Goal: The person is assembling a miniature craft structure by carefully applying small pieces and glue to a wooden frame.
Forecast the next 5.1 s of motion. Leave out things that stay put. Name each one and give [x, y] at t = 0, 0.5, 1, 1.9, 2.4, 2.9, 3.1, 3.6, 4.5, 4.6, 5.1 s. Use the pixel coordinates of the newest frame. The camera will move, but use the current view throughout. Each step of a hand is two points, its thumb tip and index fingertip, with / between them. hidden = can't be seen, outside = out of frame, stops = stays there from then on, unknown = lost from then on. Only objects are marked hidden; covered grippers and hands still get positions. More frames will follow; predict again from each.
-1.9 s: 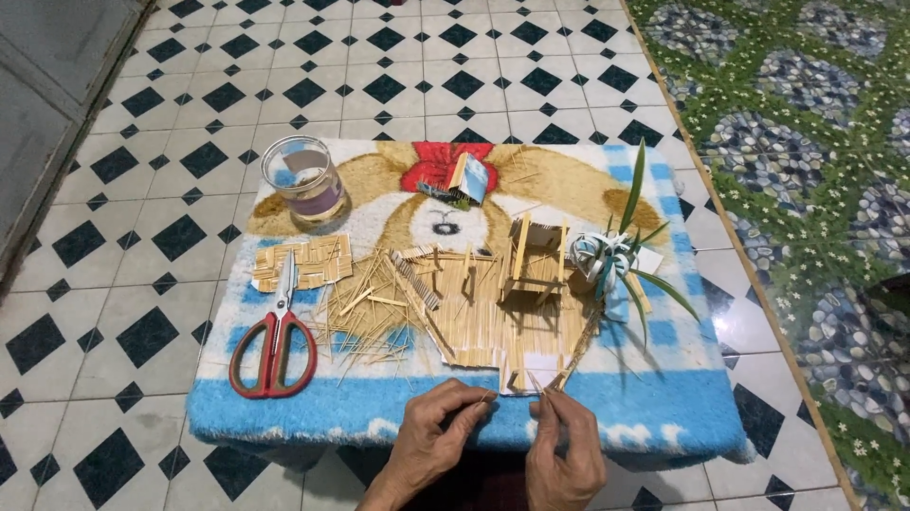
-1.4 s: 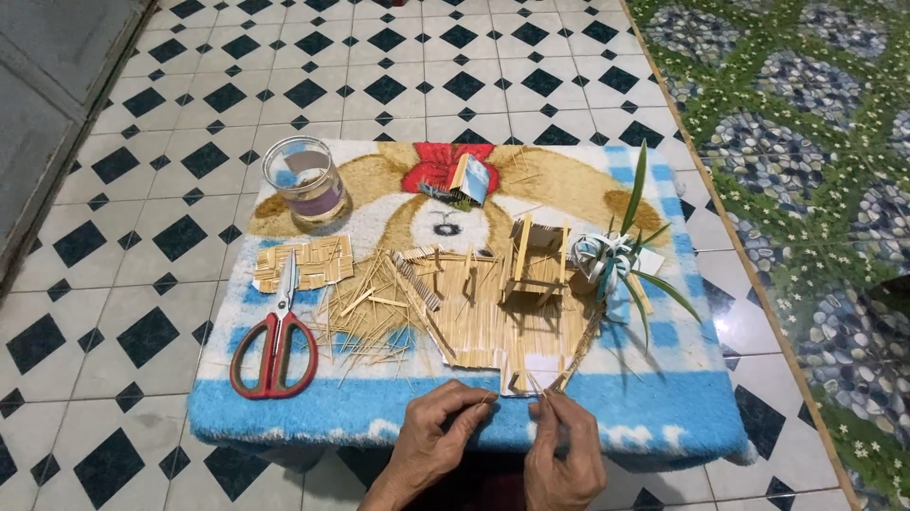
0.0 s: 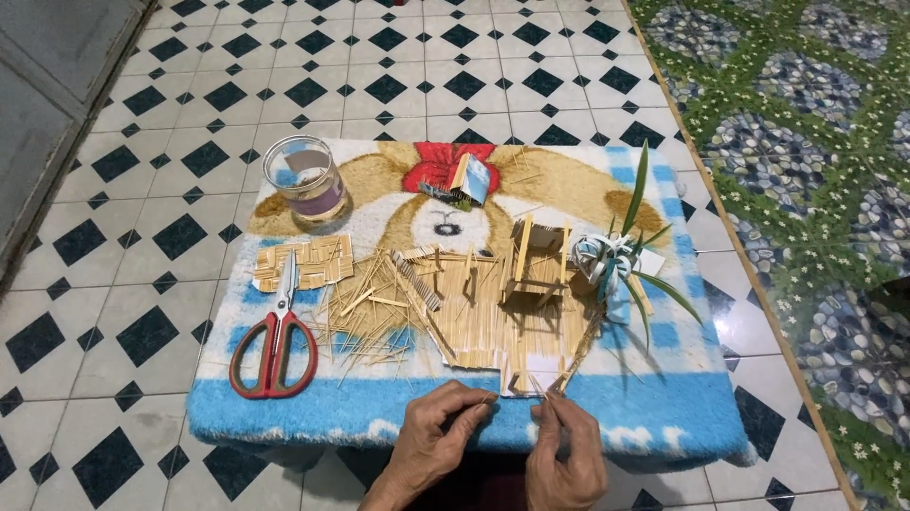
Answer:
thin wooden toothpick: [539, 385] [539, 385] [537, 385] [542, 431] [516, 422] [512, 418] [511, 417] [511, 418] [494, 422] stops
left hand: [488, 412]/[496, 402] [487, 412]/[495, 402] [488, 412]/[496, 401] [483, 412]/[491, 400] [482, 412]/[490, 401] [484, 414]/[491, 402] [483, 414]/[490, 402] [482, 415]/[489, 402] [486, 421]/[486, 423] [483, 414]/[483, 419] [485, 415]/[489, 413]
right hand: [543, 410]/[551, 401] [545, 409]/[553, 398] [544, 408]/[551, 397] [558, 435]/[558, 432] [541, 429]/[542, 423] [541, 422]/[541, 419] [539, 422]/[540, 417] [538, 424]/[538, 419] [508, 439]/[504, 430] [511, 440]/[507, 430] [500, 441]/[501, 436]

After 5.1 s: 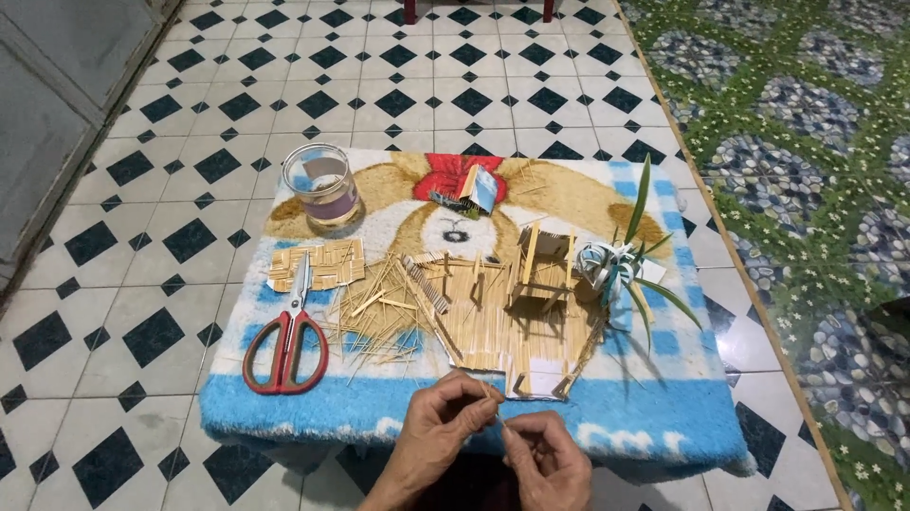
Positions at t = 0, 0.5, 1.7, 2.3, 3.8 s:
thin wooden toothpick: [500, 420] [500, 420] [541, 385] [536, 373] hidden
small bunch of toothpicks: [489, 396] [490, 401] [458, 388] [458, 386] [499, 413]
left hand: [494, 407]/[498, 406] [496, 415]/[501, 408] [457, 394]/[464, 382] [458, 395]/[463, 383] [501, 423]/[499, 410]
right hand: [506, 437]/[507, 433] [508, 440]/[507, 440] [548, 409]/[554, 415] [542, 399]/[546, 411] [538, 443]/[537, 445]

